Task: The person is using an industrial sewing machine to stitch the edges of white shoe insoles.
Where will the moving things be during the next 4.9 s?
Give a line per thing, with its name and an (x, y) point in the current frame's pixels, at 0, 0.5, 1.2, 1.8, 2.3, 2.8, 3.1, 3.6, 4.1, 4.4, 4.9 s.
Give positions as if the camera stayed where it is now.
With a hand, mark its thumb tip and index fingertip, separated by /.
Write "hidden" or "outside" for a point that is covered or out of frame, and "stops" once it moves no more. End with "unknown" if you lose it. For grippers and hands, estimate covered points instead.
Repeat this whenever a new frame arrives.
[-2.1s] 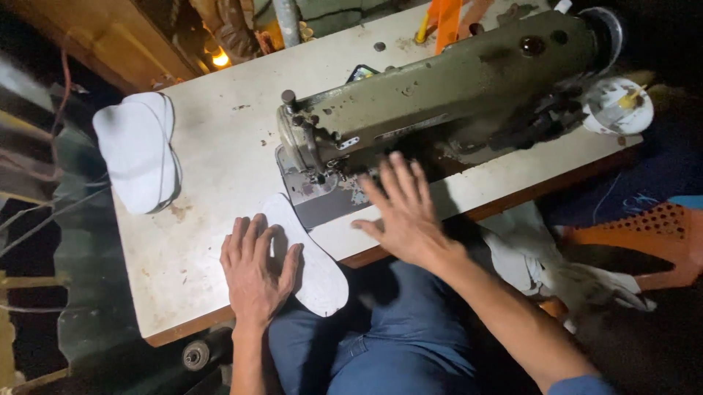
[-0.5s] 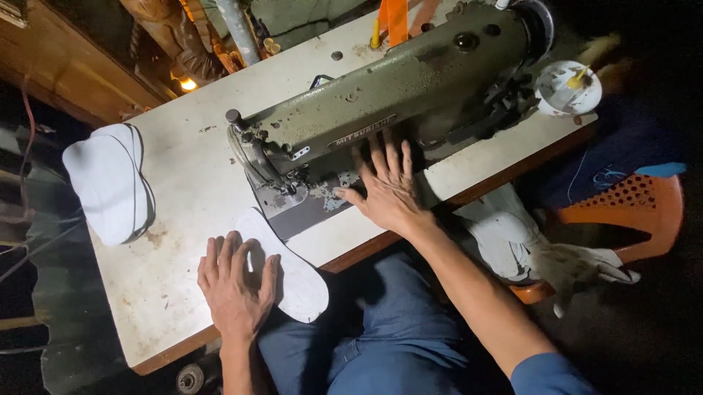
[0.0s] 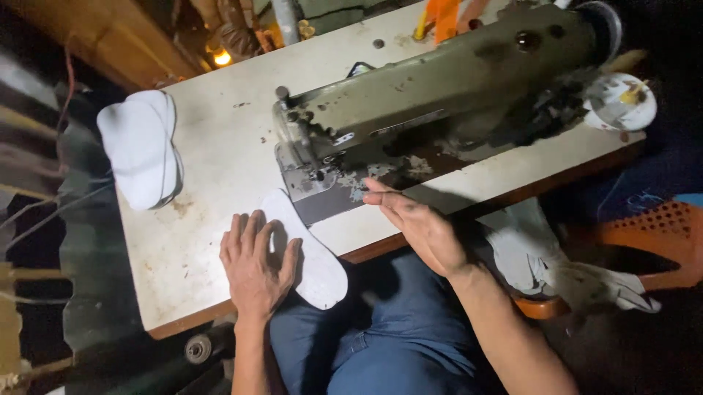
white shoe insole: (299, 250) (300, 251) (309, 253) (327, 249) stops
left hand: (298, 243)/(275, 224) (298, 243)/(276, 224) (309, 245)/(292, 218) (330, 237)/(313, 204) (328, 230)/(313, 193) (338, 233)/(317, 193) (338, 231)/(316, 191) stops
right hand: (401, 207)/(361, 197) (353, 197)/(318, 178) (353, 229)/(325, 209) (340, 260)/(327, 228) (459, 152)/(454, 127) outside (609, 10)/(590, 15) (612, 9)/(590, 3) (624, 1)/(591, 2) (603, 1)/(587, 6) (616, 0)/(600, 0)

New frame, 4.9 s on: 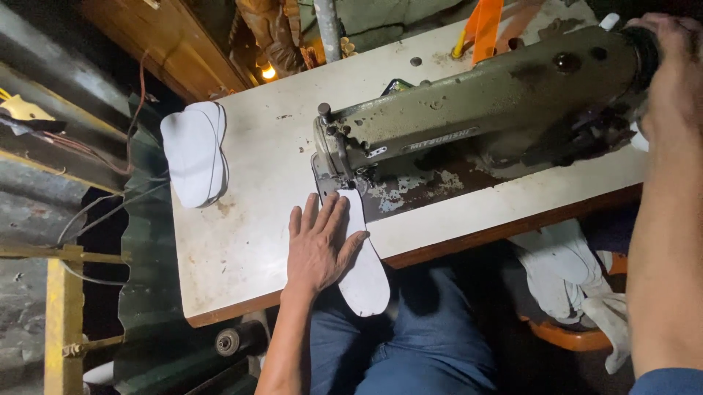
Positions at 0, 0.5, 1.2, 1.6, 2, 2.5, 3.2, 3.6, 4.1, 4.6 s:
white shoe insole: (356, 252) (355, 251) (353, 243) (351, 236) (352, 227) (351, 217) (349, 207) (347, 205) (345, 202) (344, 195)
left hand: (364, 236)/(344, 197) (358, 233)/(343, 196) (351, 230)/(335, 197) (350, 219)/(335, 192) (352, 210)/(332, 184) (345, 216)/(328, 191) (356, 223)/(336, 194) (358, 225)/(335, 193) stops
right hand: (667, 21)/(650, 21) (677, 25)/(658, 21) (665, 48)/(674, 31) (384, 273)/(380, 239) (384, 253)/(366, 229) (384, 249)/(369, 226) (383, 256)/(370, 228) (378, 257)/(367, 226) (372, 248)/(368, 219) (358, 241)/(367, 211)

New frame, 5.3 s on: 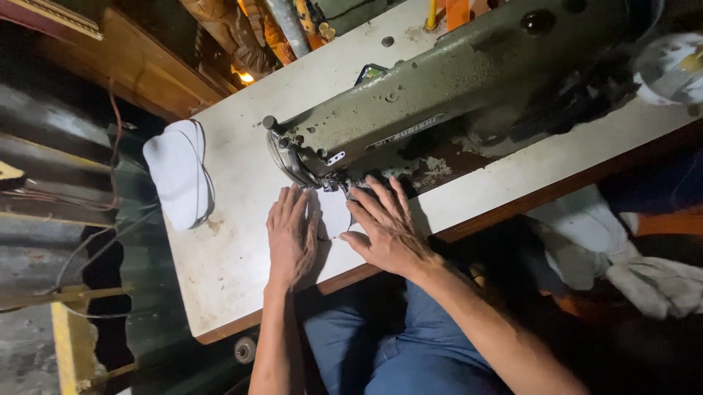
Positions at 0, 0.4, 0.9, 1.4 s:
white shoe insole: (326, 184) (325, 176) (316, 171) (312, 165)
left hand: (316, 216)/(308, 193) (300, 189)/(299, 168) (300, 183)/(300, 163) (294, 179)/(297, 161)
right hand: (340, 233)/(347, 205) (343, 226)/(348, 204) (334, 221)/(341, 199) (332, 214)/(341, 197)

